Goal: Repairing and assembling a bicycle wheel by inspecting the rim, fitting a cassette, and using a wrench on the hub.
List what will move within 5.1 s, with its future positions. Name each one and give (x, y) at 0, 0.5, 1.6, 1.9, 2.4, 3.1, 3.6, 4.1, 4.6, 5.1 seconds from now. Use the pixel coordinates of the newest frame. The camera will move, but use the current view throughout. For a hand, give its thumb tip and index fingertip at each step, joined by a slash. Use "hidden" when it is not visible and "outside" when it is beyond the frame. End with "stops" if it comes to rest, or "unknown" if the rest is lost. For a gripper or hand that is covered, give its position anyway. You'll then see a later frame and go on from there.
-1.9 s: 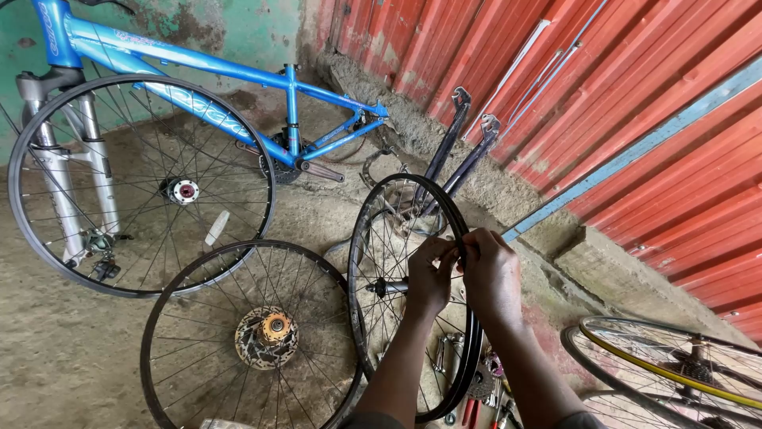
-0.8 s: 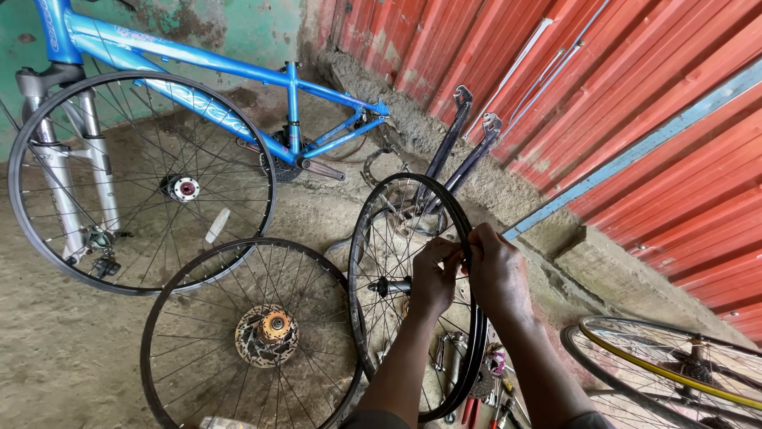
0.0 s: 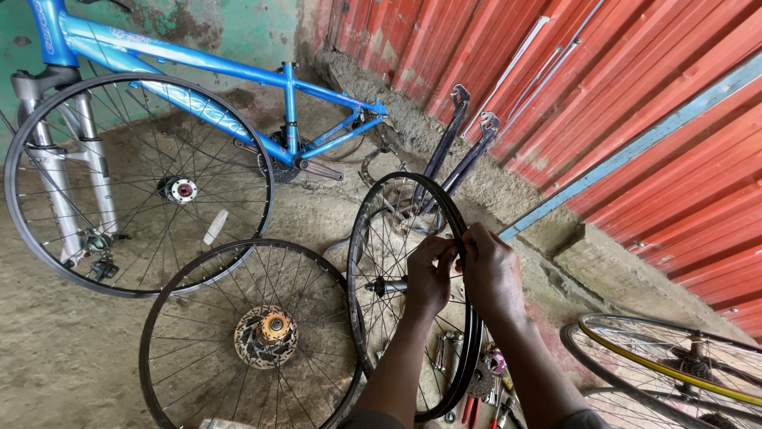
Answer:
black spoked bicycle wheel with black hub: (413, 294) (414, 294) (420, 298) (428, 296) stops
left hand: (458, 249)/(464, 248) (457, 250)/(464, 246) (473, 260)/(474, 258) (495, 266)/(496, 263) stops
right hand: (468, 247)/(462, 250) (470, 248)/(464, 248) (485, 261)/(480, 246) (505, 269)/(498, 257) (507, 266)/(503, 256) (501, 269)/(496, 258) (502, 268)/(499, 259) stops

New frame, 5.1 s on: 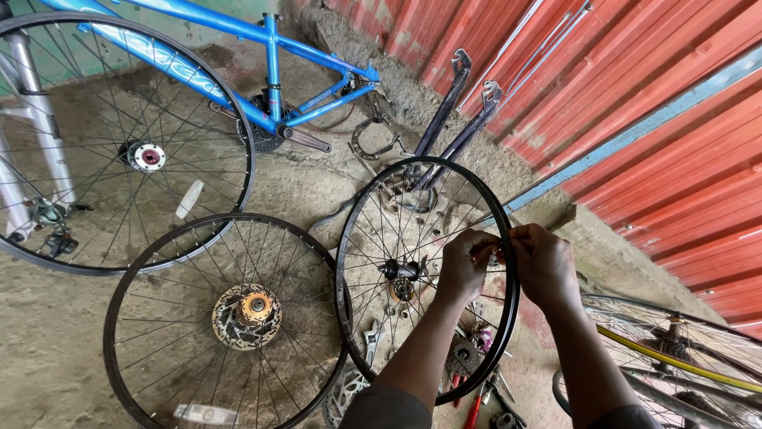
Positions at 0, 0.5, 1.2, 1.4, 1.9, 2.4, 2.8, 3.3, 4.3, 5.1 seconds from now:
black spoked bicycle wheel with black hub: (426, 280) (427, 279) (428, 280) (428, 280) (418, 276) (400, 280) (407, 318) outside (407, 353) (412, 356)
left hand: (500, 248)/(504, 244) (499, 248)/(503, 244) (500, 248)/(502, 244) (498, 247)/(500, 243) (484, 238)/(479, 232) (428, 227)/(443, 234) (399, 219)/(414, 213) (438, 264)/(421, 279) (397, 216)/(426, 248) (374, 245)/(406, 258)
right hand: (511, 248)/(505, 239) (511, 247)/(506, 240) (511, 248)/(505, 240) (512, 247)/(505, 239) (501, 246)/(479, 226) (423, 262)/(448, 239) (429, 247)/(437, 228) (490, 313)/(493, 255) (430, 260)/(461, 196) (463, 269)/(464, 288)

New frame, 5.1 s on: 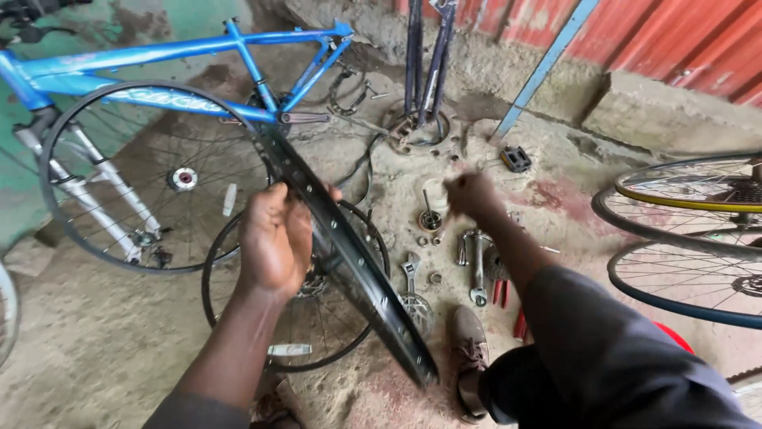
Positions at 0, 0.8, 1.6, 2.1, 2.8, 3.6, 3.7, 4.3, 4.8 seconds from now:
black spoked bicycle wheel with black hub: (339, 253) (367, 200) (390, 258) (369, 245) (366, 225) (359, 218) stops
small round silver spoke wrench: (435, 278) hidden (430, 230) (366, 185) (375, 169) (358, 163) stops
left hand: (281, 186)/(311, 187) (370, 208)/(379, 212) (377, 203)/(385, 200) (326, 188)/(330, 180) (322, 186)/(322, 173) (322, 190)/(314, 173) (322, 189)/(315, 173) (314, 186)/(319, 175) (315, 182)/(317, 173)
right hand: (444, 186)/(451, 203) (442, 266)/(443, 271) (419, 241)/(424, 214) (346, 213)/(348, 187) (346, 198)/(352, 184) (333, 198)/(340, 186) (334, 198)/(344, 173) (331, 192)/(332, 178) (331, 195)/(331, 177)

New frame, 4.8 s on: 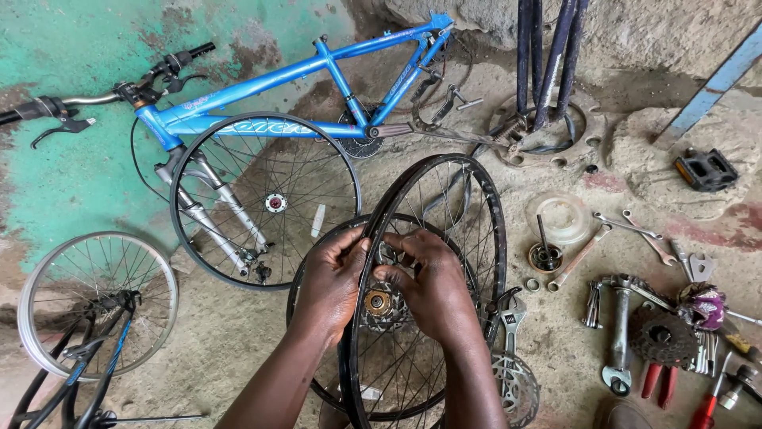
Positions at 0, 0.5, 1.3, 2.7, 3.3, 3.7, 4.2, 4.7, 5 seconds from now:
black spoked bicycle wheel with black hub: (425, 296) (427, 291) (420, 295) (431, 297) (444, 292) (446, 292) (441, 280) stops
small round silver spoke wrench: (389, 254) (386, 253) (382, 258) (408, 237) (416, 228) (407, 218) (430, 218) (466, 229) (456, 277)
left hand: (362, 247)/(371, 230) (372, 244)/(374, 235) (371, 251)/(369, 236) (372, 264)/(383, 295) (378, 271)/(385, 283) (372, 263)/(388, 256) (373, 258)/(389, 256) (378, 256)/(396, 254) (377, 245)/(394, 243)
right hand: (377, 270)/(384, 239) (378, 269)/(390, 270) (383, 270)/(389, 279) (399, 246)/(419, 245) (409, 234)/(431, 242) (416, 231)/(417, 228) (432, 233)/(435, 237) (464, 244)/(462, 235) (452, 296)/(454, 295)

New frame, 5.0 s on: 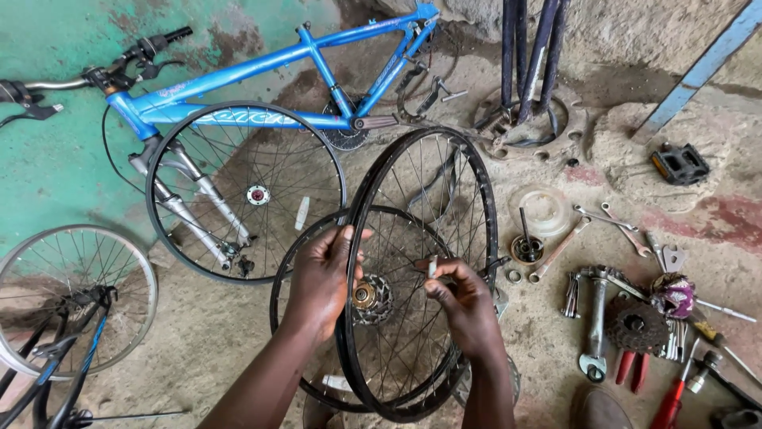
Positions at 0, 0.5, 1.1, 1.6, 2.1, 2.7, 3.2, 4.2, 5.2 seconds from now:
black spoked bicycle wheel with black hub: (417, 273) (417, 275) (448, 252) (420, 270) stops
small round silver spoke wrench: (432, 267) (408, 273) (438, 196) (428, 223) (382, 253) (379, 254) (388, 252) (382, 246) (377, 245)
left hand: (351, 236)/(369, 233) (345, 230)/(365, 232) (394, 295)/(410, 299) (361, 266)/(348, 231) (360, 256)/(351, 222) (359, 256)/(363, 226) (368, 251)/(358, 224) (364, 251)/(372, 233) (360, 253)/(346, 226)
right hand: (428, 285)/(430, 285) (401, 294)/(408, 289) (436, 207)/(439, 213) (428, 240)/(425, 246) (377, 276)/(383, 239) (379, 270)/(369, 248) (378, 256)/(393, 253) (376, 261)/(385, 244) (380, 262)/(383, 255)

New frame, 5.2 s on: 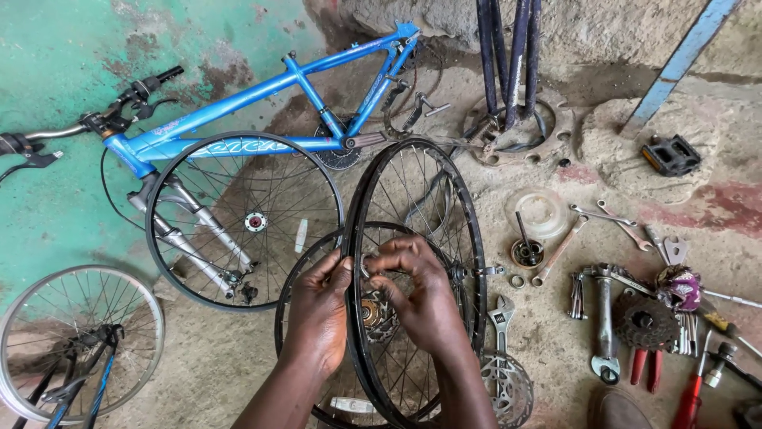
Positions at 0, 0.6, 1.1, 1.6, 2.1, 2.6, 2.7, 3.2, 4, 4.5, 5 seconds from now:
black spoked bicycle wheel with black hub: (414, 284) (416, 283) (410, 285) (410, 284) (410, 285) (409, 284) (412, 288) (431, 312) (408, 318) (311, 279) (340, 304)
left hand: (352, 273)/(338, 247) (356, 273)/(348, 247) (349, 273)/(342, 246) (339, 267)/(340, 244) (351, 263)/(351, 251) (341, 259)/(352, 246) (350, 262)/(361, 249) (406, 277)/(435, 289) (207, 361)/(235, 346) (206, 353)/(182, 295) (252, 297)/(288, 297)
right hand: (372, 281)/(374, 274) (369, 268)/(390, 273) (358, 273)/(377, 257) (359, 277)/(374, 287) (360, 278)/(375, 258) (365, 267)/(377, 270) (377, 268)/(385, 269) (516, 237)/(499, 270) (384, 323)/(404, 268) (347, 298)/(405, 214) (352, 266)/(382, 265)

